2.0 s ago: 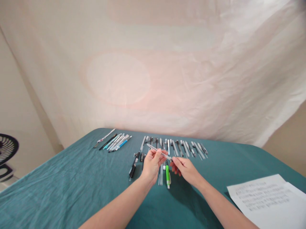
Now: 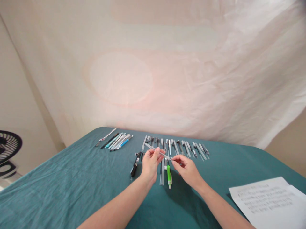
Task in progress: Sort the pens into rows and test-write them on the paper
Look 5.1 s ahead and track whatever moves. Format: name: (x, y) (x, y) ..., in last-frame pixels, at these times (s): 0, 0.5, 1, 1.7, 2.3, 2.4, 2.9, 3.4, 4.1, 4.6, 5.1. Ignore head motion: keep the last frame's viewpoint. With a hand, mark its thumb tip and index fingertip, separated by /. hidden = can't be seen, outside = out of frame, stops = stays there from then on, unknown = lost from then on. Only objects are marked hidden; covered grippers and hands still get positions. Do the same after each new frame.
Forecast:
translucent pen barrel: (158, 151) (155, 151) (157, 152) (156, 150) (155, 150) (155, 150) (160, 152) (178, 169) (182, 164) stops
small dark pen end plug: (172, 160) (173, 166) stops
long black ink refill: hidden hidden hidden (176, 166) (182, 170) (181, 171) (178, 177) stops
blue and white pen: (124, 142) (124, 142) (124, 142) (124, 142) (124, 142) (124, 142) (124, 142) (124, 142) (124, 142) (128, 140) (129, 137)
left hand: (158, 149)/(158, 152) (154, 148)/(154, 150) (156, 149)/(156, 151) (156, 148)/(156, 150) (155, 147)/(155, 149) (155, 147)/(155, 149) (161, 149)/(161, 152) (180, 166)/(179, 168) (127, 140)/(124, 140) (129, 141)/(125, 141) (129, 140)/(126, 141)
right hand: (173, 162)/(172, 162) (174, 165)/(174, 164) (174, 164)/(175, 164) (188, 175)/(190, 179) (192, 182)/(185, 174) (189, 183)/(181, 171) (179, 177)/(176, 170) (178, 158)/(178, 163) (179, 163)/(180, 167) (179, 165)/(179, 168) (180, 161)/(181, 165)

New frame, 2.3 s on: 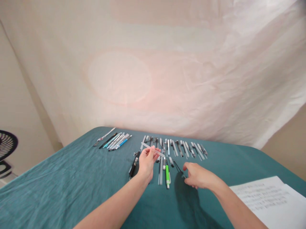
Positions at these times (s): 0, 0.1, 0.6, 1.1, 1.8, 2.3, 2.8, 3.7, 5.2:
translucent pen barrel: (153, 150) (153, 150) (158, 152) (176, 168) (180, 164) stops
long black ink refill: (180, 169) (179, 171) (177, 176) (177, 177) (177, 177) (177, 177) (177, 177) hidden hidden
blue and white pen: (123, 142) (123, 142) (123, 142) (123, 142) (123, 142) (127, 140) (127, 137) (188, 165) (189, 171)
gray and white pen grip section: hidden hidden hidden hidden hidden hidden hidden (189, 157) (190, 164)
left hand: (154, 147)/(154, 149) (154, 147)/(154, 149) (159, 149)/(159, 152) (178, 166)/(177, 168) (125, 140)/(123, 140) (128, 140)/(124, 141) (128, 140)/(125, 141) (190, 169)/(187, 175) (187, 173)/(189, 181)
right hand: (190, 181)/(183, 174) (187, 183)/(179, 171) (177, 176)/(174, 169) (177, 158)/(177, 163) (177, 163)/(178, 167) (177, 165)/(177, 167) (178, 161)/(179, 165) (189, 151)/(189, 158) (192, 157)/(189, 160)

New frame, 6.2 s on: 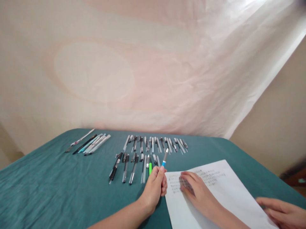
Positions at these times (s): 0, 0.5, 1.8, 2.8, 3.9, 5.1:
gray and white pen grip section: (166, 155) (164, 153) (164, 154) (165, 154) (170, 147) hidden
handwritten paper sheet: (213, 200) (209, 204) (199, 198) stops
right hand: (185, 187)/(180, 178) (179, 173)/(177, 170) (168, 147)/(164, 150) (167, 149)/(163, 149) (175, 141)/(172, 140) (167, 147)/(163, 150)

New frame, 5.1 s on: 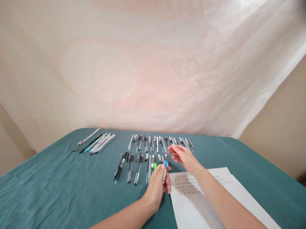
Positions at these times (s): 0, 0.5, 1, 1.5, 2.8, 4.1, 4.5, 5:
blue and white pen: (166, 165) (169, 167) (164, 163) (167, 165) (159, 159) (171, 156) (173, 162) (172, 164)
thin ink refill: (167, 156) (171, 156) (173, 159) (171, 163) (174, 160) hidden hidden hidden
left hand: (164, 166)/(169, 170) (168, 167)/(173, 174) (165, 165)/(168, 168) (172, 168)/(168, 169) (162, 162)/(164, 163) (152, 147)/(154, 148) (120, 141)/(118, 138) (107, 147)/(106, 145)
right hand: (173, 147)/(168, 150) (175, 145)/(173, 147) (177, 145)/(175, 147) (172, 149)/(172, 153) (173, 149)/(174, 152) (173, 149)/(173, 151) (173, 155)/(174, 158) (172, 156)/(172, 159)

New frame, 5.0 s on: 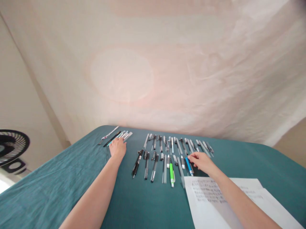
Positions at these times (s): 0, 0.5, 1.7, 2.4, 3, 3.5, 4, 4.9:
translucent gel pen: (127, 137) hidden (199, 150) (191, 160) (189, 158) (190, 162) (189, 161) (200, 161)
clear pen cap: hidden hidden (201, 145) (191, 147) (191, 148) (194, 154) (194, 158) hidden
right hand: (188, 157)/(189, 160) (191, 156)/(193, 160) (200, 139)/(198, 146) (192, 146)/(185, 149) (192, 146)/(189, 154) (193, 153)/(192, 152) (193, 156)/(193, 157) (195, 146)/(193, 151)

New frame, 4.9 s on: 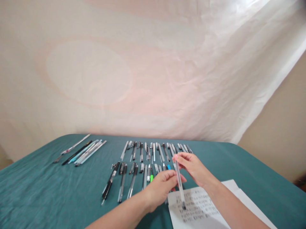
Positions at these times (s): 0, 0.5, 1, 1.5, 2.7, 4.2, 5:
translucent gel pen: (180, 183) (176, 176) (157, 151) (157, 150) (156, 152) stops
small dark pen end plug: (184, 207) (183, 198) (171, 159) (172, 159) (169, 161) (172, 157) (177, 171)
left hand: (181, 176)/(187, 180) (177, 169)/(180, 172) (159, 150)/(160, 150) (158, 150)/(158, 152) (158, 150)/(157, 154) (154, 150)/(155, 154) (155, 151)/(156, 155)
right hand: (176, 156)/(174, 161) (176, 154)/(171, 160) (174, 156)/(171, 167) (172, 157)/(169, 166) (171, 159)/(170, 166) (174, 159)/(172, 158) (180, 169)/(179, 174)

